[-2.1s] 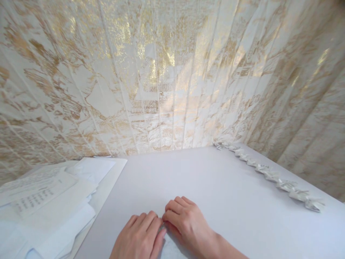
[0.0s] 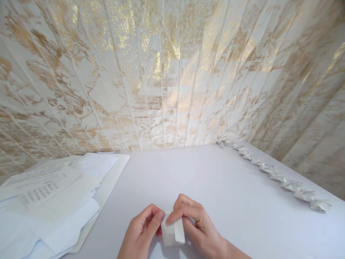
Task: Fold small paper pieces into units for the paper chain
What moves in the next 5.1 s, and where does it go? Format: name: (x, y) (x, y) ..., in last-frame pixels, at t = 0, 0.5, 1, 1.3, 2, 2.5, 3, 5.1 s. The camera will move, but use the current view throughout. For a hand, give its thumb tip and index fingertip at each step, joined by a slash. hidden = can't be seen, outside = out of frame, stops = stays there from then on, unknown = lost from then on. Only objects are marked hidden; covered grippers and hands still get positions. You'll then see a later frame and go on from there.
small folded white paper: (173, 231) (172, 222) (171, 219) (169, 213) (163, 212) (169, 210) (173, 216) (166, 216)
left hand: (165, 209)/(162, 228) (171, 217)/(167, 223) (172, 216)/(169, 223) (171, 218)/(164, 203) (166, 214)/(168, 206) (167, 216)/(170, 215) (166, 218)/(161, 206) (168, 217)/(162, 218)
right hand: (177, 213)/(167, 228) (172, 205)/(178, 220) (174, 213)/(176, 221) (173, 209)/(172, 199) (173, 226)/(165, 228) (169, 223)/(169, 227) (176, 211)/(179, 217) (171, 211)/(175, 218)

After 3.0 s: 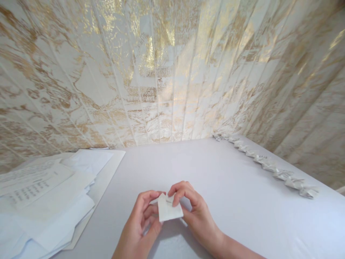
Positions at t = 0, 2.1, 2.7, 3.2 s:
small folded white paper: (169, 208) (162, 208) (167, 209) (168, 206)
left hand: (162, 210)/(157, 199) (164, 210)/(159, 211) (162, 213)/(155, 219) (157, 203)/(153, 204)
right hand: (173, 203)/(175, 209) (167, 203)/(172, 210) (173, 200)/(175, 205) (174, 199)/(180, 204)

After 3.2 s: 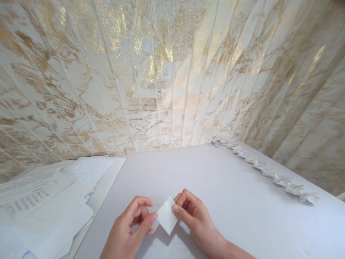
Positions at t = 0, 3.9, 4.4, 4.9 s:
small folded white paper: (168, 216) (160, 234) (162, 239) (162, 236)
right hand: (174, 208)/(180, 213) (168, 233)/(169, 240) (171, 227)/(172, 230) (177, 220)/(170, 227)

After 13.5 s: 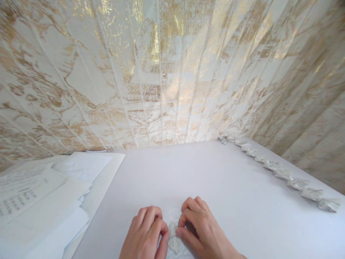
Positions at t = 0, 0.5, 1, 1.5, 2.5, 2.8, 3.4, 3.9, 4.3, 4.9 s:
small folded white paper: (174, 238) (173, 237) (175, 237) (175, 243) (171, 228) (170, 226) (171, 228) (172, 229) (175, 229) (172, 224)
left hand: (161, 231)/(164, 237) (160, 229)/(166, 231) (162, 230)/(175, 218) (171, 235)/(169, 239) (164, 231)/(163, 239) (165, 230)/(163, 236) (158, 226)/(164, 230) (159, 231)/(170, 225) unknown
right hand: (180, 229)/(180, 232) (183, 225)/(179, 227) (191, 229)/(181, 225) (173, 250)/(172, 237) (180, 229)/(181, 237) (177, 225)/(180, 231) (183, 224)/(177, 226) (185, 226)/(172, 225) (185, 227)/(172, 226) (176, 229)/(172, 228)

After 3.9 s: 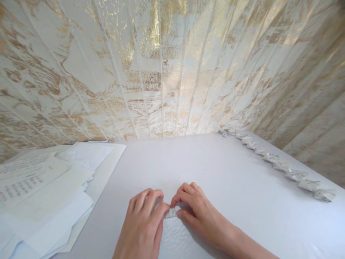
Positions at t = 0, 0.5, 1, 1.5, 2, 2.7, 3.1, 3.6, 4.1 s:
right hand: (183, 211)/(172, 209) (184, 211)/(171, 211) (175, 213)/(171, 213) (170, 217)/(167, 211) (173, 214)/(168, 210) (172, 214)/(169, 214) (182, 216)/(176, 224) (176, 217)/(176, 226) (173, 214)/(175, 225)

